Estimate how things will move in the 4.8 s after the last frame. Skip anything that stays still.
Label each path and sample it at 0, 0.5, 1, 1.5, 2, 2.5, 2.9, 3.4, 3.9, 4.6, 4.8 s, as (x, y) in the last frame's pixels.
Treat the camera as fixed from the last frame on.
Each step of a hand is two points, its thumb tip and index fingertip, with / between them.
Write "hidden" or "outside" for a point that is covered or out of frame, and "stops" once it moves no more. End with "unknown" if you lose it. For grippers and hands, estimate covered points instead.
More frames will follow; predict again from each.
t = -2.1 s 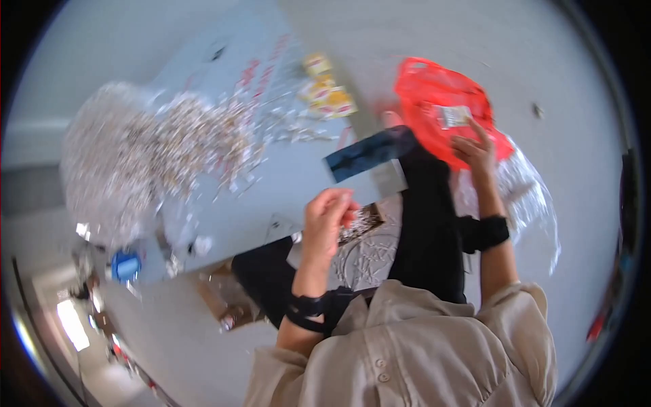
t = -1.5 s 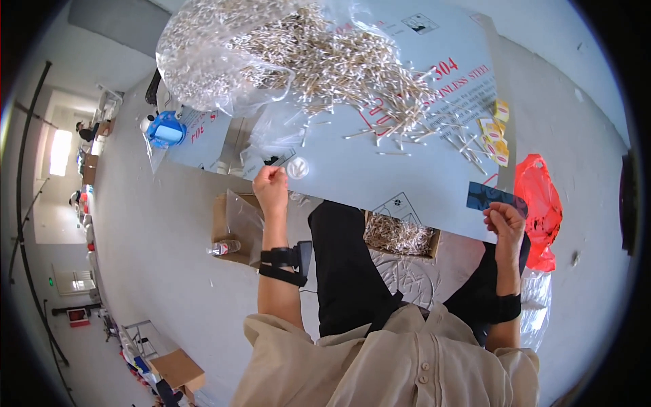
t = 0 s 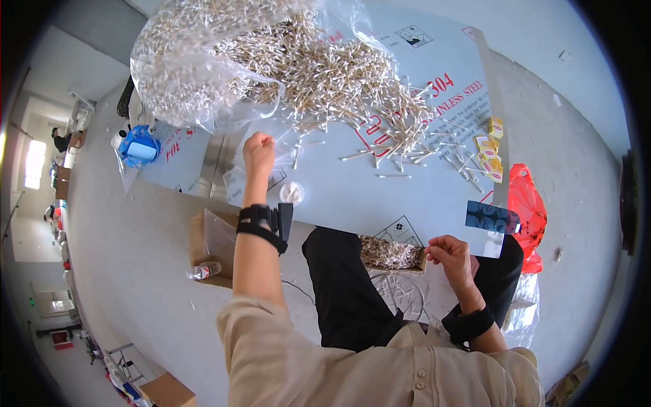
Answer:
small clear plastic bag: (267, 135) (301, 131) (421, 257) (437, 260) (439, 264) (413, 270) (405, 277) (434, 281) (418, 286) (422, 278) (418, 275)
left hand: (274, 140)/(269, 139) (307, 143)/(305, 140) (417, 261)/(412, 261) (435, 271)/(428, 271) (440, 271)/(429, 277) (406, 276)/(400, 277) (402, 286)/(398, 282) (421, 286)/(425, 283) (403, 288)/(408, 286) (413, 284)/(409, 287) (411, 279)/(407, 281)
right hand: (433, 247)/(429, 244) (433, 241)/(428, 239) (427, 261)/(423, 263) (440, 264)/(439, 271) (439, 264)/(443, 273) (416, 275)/(425, 284) (410, 284)/(418, 287) (454, 275)/(452, 270) (436, 281)/(437, 273) (428, 279)/(430, 277) (433, 273)/(437, 271)

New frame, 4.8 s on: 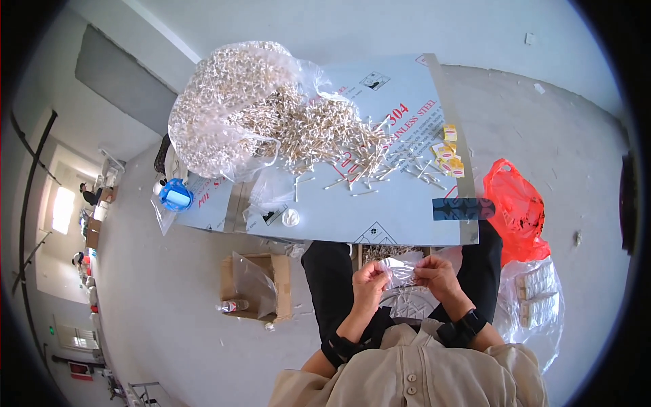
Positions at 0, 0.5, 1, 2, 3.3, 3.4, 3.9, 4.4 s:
small clear plastic bag: (400, 271) (406, 274) (409, 274) (412, 262) stops
left hand: (391, 273)/(387, 275) (397, 278)/(393, 279) (399, 280)/(401, 261) (399, 262)/(400, 270) (403, 265)/(396, 263) (403, 265)/(396, 264) (401, 266)/(403, 260) (401, 268)/(402, 262)
right hand: (416, 269)/(419, 266) (423, 259)/(421, 266) (424, 257)/(425, 266) (430, 250)/(428, 253) (409, 262)/(416, 271) stops

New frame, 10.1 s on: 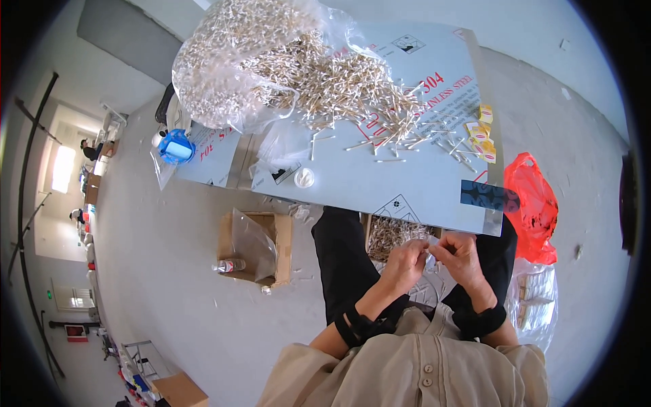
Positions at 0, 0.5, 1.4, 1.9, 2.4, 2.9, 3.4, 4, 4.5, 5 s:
small clear plastic bag: (430, 254) (427, 252) (422, 250) (423, 239) (431, 237) (422, 243) (419, 246) (421, 247) (419, 239) (430, 239)
left hand: (424, 254)/(426, 246) (422, 256)/(425, 248) (422, 254)/(418, 251) (415, 253)/(415, 252) (415, 248)/(419, 243) (415, 248)/(417, 241) (410, 248)/(414, 246) (410, 249)/(421, 243) (407, 242)/(406, 239) (417, 241)/(410, 241)

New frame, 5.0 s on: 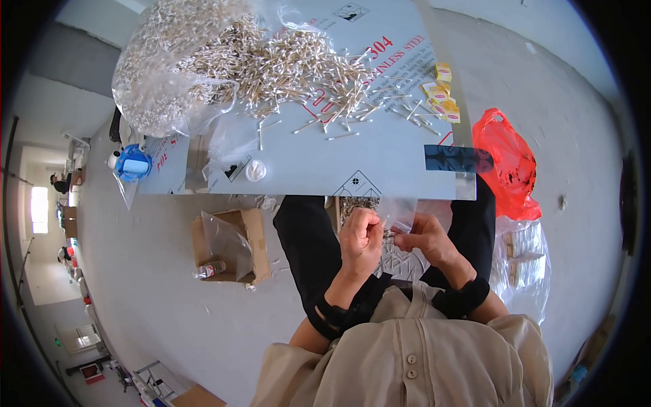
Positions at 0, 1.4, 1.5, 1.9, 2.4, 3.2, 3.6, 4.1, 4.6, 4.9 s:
small clear plastic bag: (397, 215) (427, 221) (427, 221) (416, 232) (434, 247) (497, 189) (496, 172) (492, 161) (472, 162) (480, 161)
left hand: (382, 219)/(375, 221) (392, 225)/(396, 225) (392, 226)/(397, 226) (388, 222)/(389, 231) (409, 225)/(407, 229) (482, 175)/(475, 176) (480, 163)/(473, 164) (471, 158)/(462, 161) (446, 157)/(440, 155) (454, 166)/(462, 143)
right hand: (395, 238)/(393, 232) (408, 226)/(405, 217) (410, 226)/(407, 217) (409, 227)/(405, 216) (417, 232)/(413, 229) (483, 178)/(480, 177) (476, 166)/(473, 162) (472, 159)/(469, 155) (457, 178)/(457, 186) (459, 175)/(461, 187)

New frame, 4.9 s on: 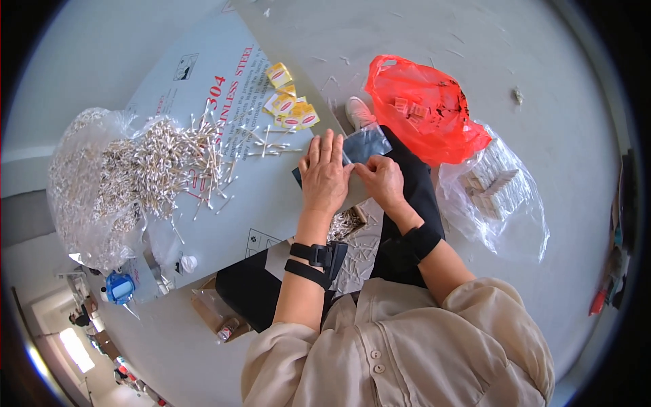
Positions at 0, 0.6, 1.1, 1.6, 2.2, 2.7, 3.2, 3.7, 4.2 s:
small bunch of cotton swabs: (267, 142) (279, 148) (271, 191) (276, 182) (275, 191) (285, 191) (271, 197) stops
left hand: (344, 163)/(337, 137) (270, 154)/(259, 148) (263, 195)/(259, 188) (294, 198)/(265, 176) (290, 205)/(278, 194) (306, 203)/(272, 181) (289, 223)/(246, 206) (285, 227)/(251, 210) (250, 198)/(239, 184)
right hand: (357, 166)/(368, 174) (305, 154)/(309, 144) (301, 192)/(300, 187) (292, 167)/(289, 158) (280, 173)/(281, 170) (282, 156)/(282, 152) (296, 191)/(296, 187) (298, 183)/(299, 180) (300, 179)/(298, 159)

